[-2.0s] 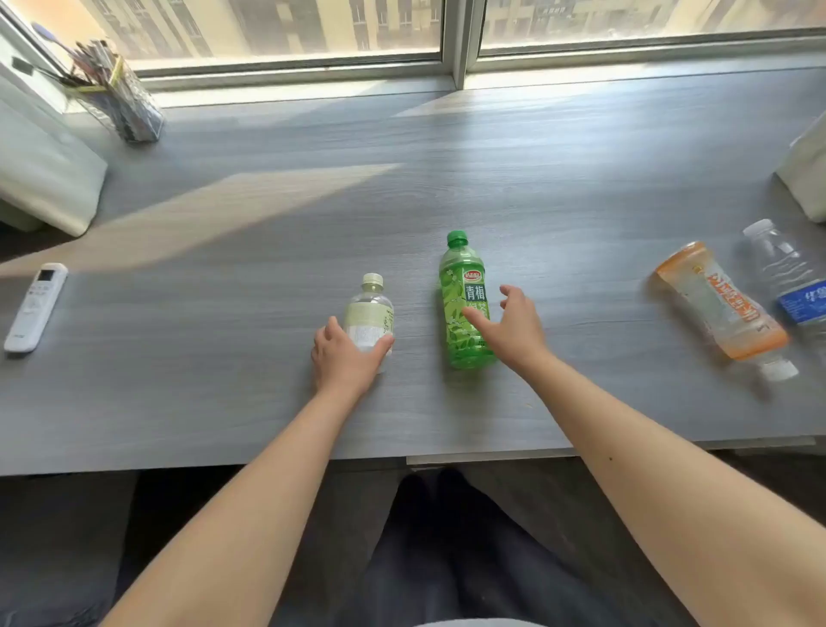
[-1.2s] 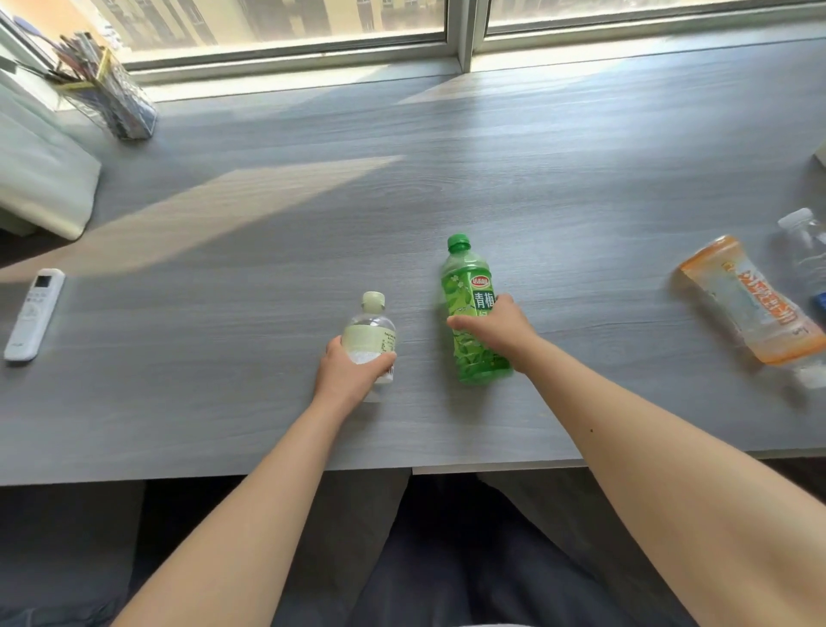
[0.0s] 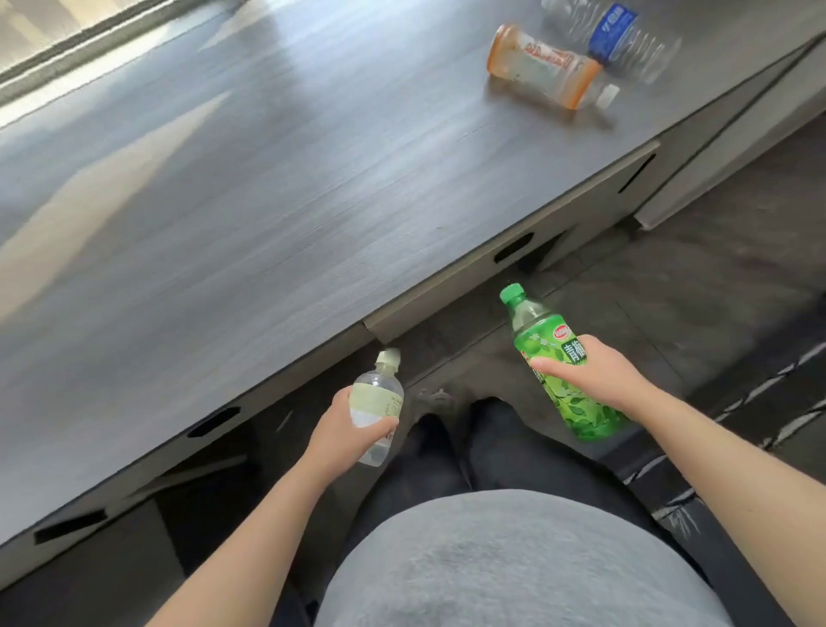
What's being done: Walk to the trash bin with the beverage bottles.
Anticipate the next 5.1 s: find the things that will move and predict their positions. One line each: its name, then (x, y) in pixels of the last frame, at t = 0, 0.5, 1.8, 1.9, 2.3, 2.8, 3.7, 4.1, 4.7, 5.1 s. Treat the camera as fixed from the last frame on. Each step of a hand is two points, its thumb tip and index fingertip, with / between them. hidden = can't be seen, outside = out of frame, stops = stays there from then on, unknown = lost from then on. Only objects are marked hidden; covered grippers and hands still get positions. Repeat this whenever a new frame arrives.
small clear bottle with pale green label: (377, 407) (427, 404) (643, 258) (651, 248) (786, 184) outside outside outside outside outside
green tea bottle: (559, 366) (708, 482) outside outside outside outside outside outside outside outside
left hand: (396, 420)/(368, 389) (448, 421)/(415, 391) (653, 279)/(635, 250) (662, 267)/(638, 241) (805, 198)/(768, 175) outside outside outside outside outside
right hand: (528, 360)/(546, 360) (674, 460)/(686, 478) outside outside outside outside outside outside outside outside

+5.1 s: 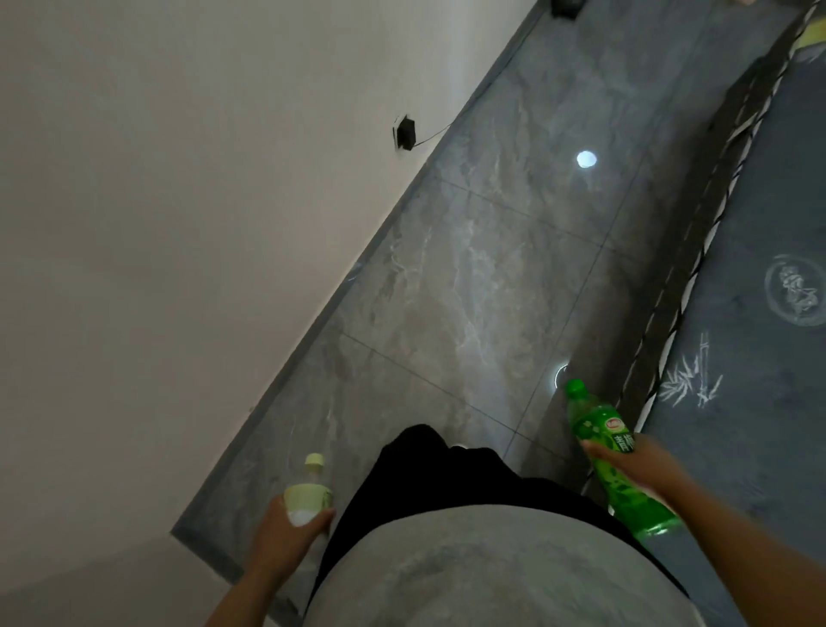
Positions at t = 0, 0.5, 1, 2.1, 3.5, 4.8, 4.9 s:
small clear bottle with pale green label: (308, 505) (318, 305) (387, 208) (516, 43) outside outside outside
green tea bottle: (617, 460) (587, 403) (619, 313) (715, 121) outside outside outside
left hand: (334, 510)/(303, 506) (336, 320)/(322, 306) (402, 218)/(383, 206) (530, 48)/(508, 46) outside outside outside
right hand: (580, 446)/(603, 454) (556, 386)/(582, 414) (594, 289)/(614, 322) (698, 99)/(707, 136) outside outside outside

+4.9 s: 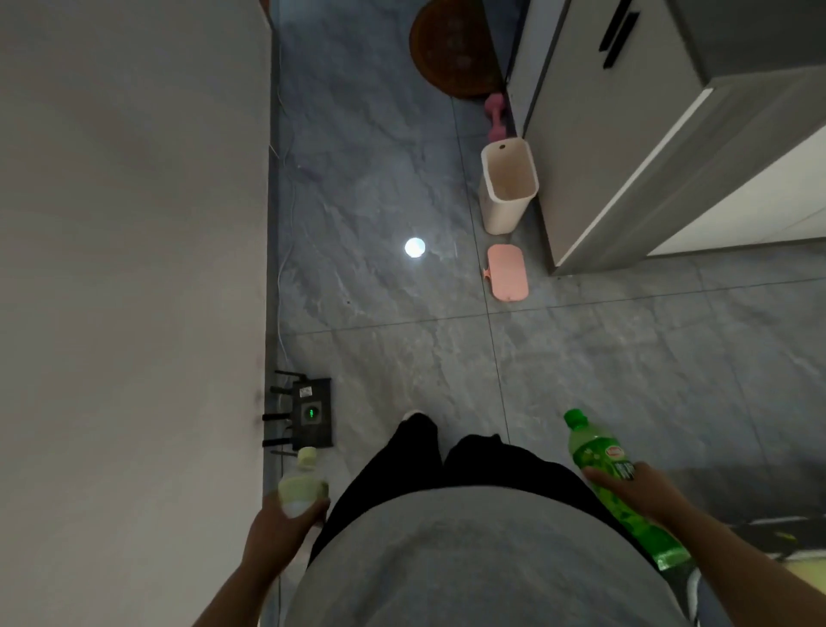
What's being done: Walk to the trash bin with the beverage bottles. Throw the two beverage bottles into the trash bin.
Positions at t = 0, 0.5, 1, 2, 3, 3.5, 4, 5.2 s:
small clear bottle with pale green label: (303, 496) (319, 302) (304, 214) (375, 18) (500, 116) hidden hidden (511, 181)
green tea bottle: (618, 486) (593, 330) (554, 207) (525, 94) (495, 145) (507, 166) (509, 172) (501, 196)
left hand: (328, 504)/(308, 499) (340, 312)/(326, 300) (326, 216)/(308, 233) (382, 30)/(372, 23) (492, 118)/(512, 114) (507, 179)/(510, 180) (508, 181)/(505, 186) (501, 160)/(504, 170)
right hand: (583, 474)/(618, 489) (564, 317)/(594, 339) (527, 193)/(553, 218) (513, 73)/(527, 107) (493, 132)/(505, 153) (504, 152)/(517, 172) (504, 160)/(520, 176) (494, 183)/(503, 188)

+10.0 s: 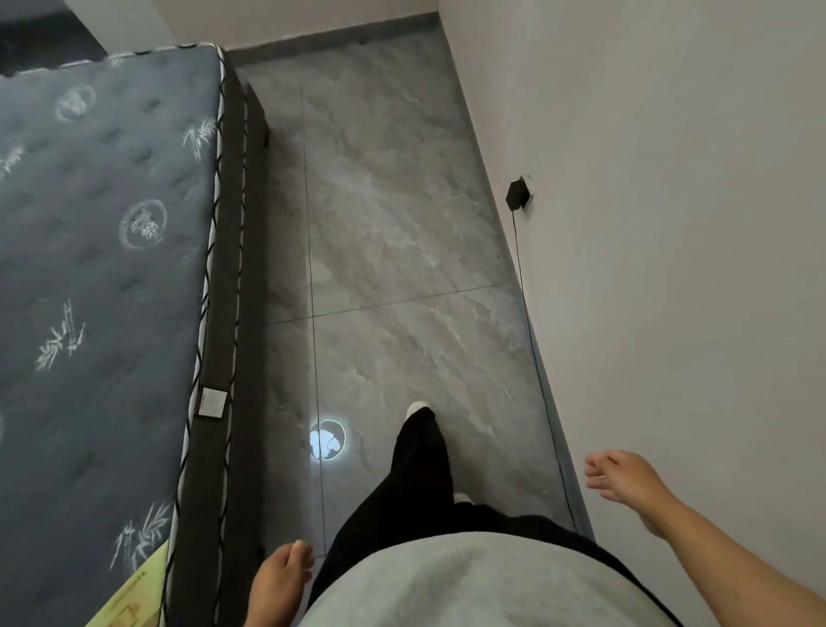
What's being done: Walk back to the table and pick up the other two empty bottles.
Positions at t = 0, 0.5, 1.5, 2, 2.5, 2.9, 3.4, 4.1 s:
left hand: (303, 545)/(315, 560) (320, 296)/(332, 304) (293, 124)/(302, 128) (291, 62)/(299, 67) (262, 10)/(270, 15) outside outside outside
right hand: (598, 458)/(581, 464) (574, 335)/(571, 342) (486, 103)/(483, 118) (458, 18)/(453, 26) outside outside outside outside

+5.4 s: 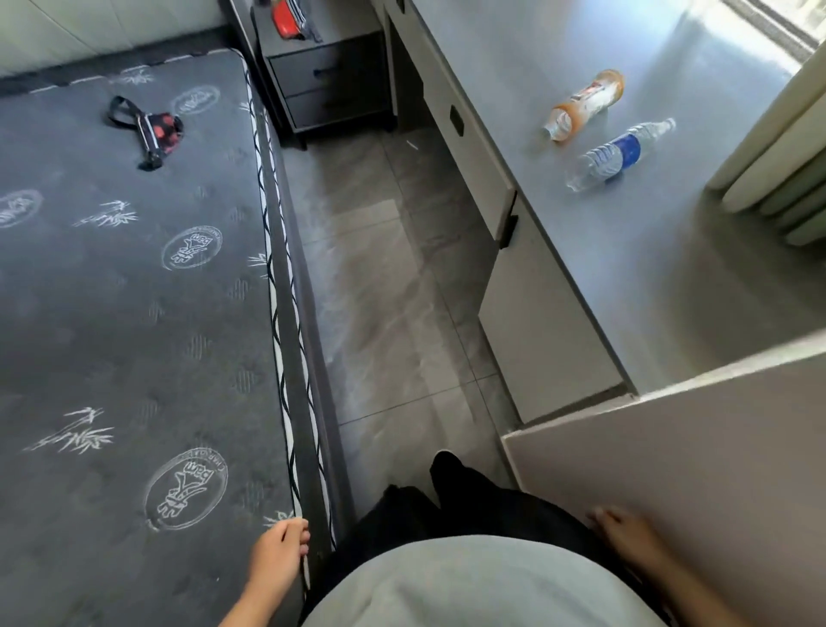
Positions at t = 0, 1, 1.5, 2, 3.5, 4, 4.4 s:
orange-label bottle: (585, 106) (585, 106) (585, 106) (585, 106) (568, 95) (541, 94) (492, 104)
clear water bottle with blue label: (619, 155) (619, 155) (619, 155) (619, 155) (614, 157) (590, 139) (496, 166)
left hand: (298, 525)/(311, 534) (283, 251)/(291, 261) (315, 200)/(317, 203) (449, 90)/(454, 98) (579, 97)/(578, 94) (547, 92)/(559, 92) (481, 100)/(519, 109)
right hand: (598, 520)/(584, 531) (501, 342)/(493, 352) (514, 248)/(502, 249) (518, 221)/(508, 220) (599, 139)/(628, 175) (587, 120)/(593, 144) (506, 139)/(502, 173)

